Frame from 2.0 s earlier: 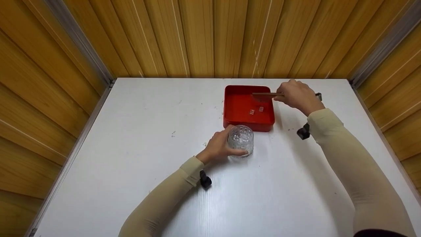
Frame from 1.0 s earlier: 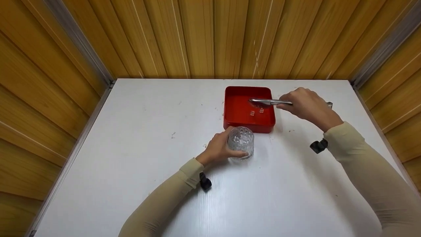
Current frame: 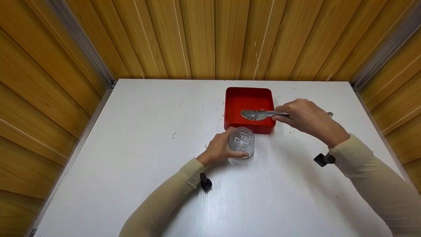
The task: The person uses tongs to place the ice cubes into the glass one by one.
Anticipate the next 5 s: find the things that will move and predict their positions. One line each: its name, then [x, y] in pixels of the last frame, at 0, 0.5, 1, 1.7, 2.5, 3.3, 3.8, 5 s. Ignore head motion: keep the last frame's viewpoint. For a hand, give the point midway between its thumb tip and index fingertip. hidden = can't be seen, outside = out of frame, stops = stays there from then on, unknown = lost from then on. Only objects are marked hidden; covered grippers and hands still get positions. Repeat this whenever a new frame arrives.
metal tongs: [278, 114] [274, 124] [274, 126] [273, 126] [276, 127] [276, 124] [276, 117] [276, 102]
small clear ice cube: [250, 117] [244, 129] hidden hidden hidden hidden hidden hidden
right hand: [278, 123] [274, 133] [274, 135] [273, 134] [275, 137] [275, 134] [276, 127] [276, 111]

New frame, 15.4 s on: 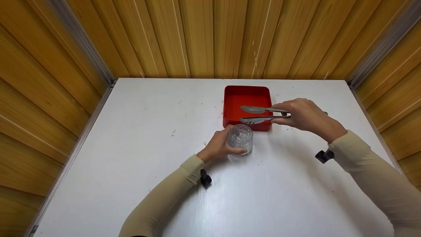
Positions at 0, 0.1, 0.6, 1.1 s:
metal tongs: [278, 113] [278, 112] [282, 102] [281, 98]
right hand: [275, 120] [276, 119] [280, 108] [279, 107]

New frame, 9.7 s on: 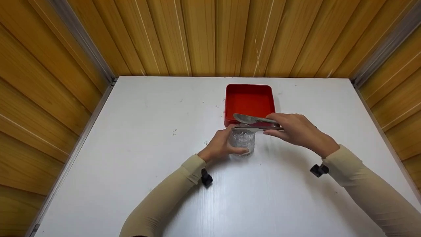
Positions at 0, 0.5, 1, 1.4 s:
metal tongs: [272, 124] [279, 114] [290, 107] [296, 100]
right hand: [270, 131] [278, 119] [288, 111] [297, 104]

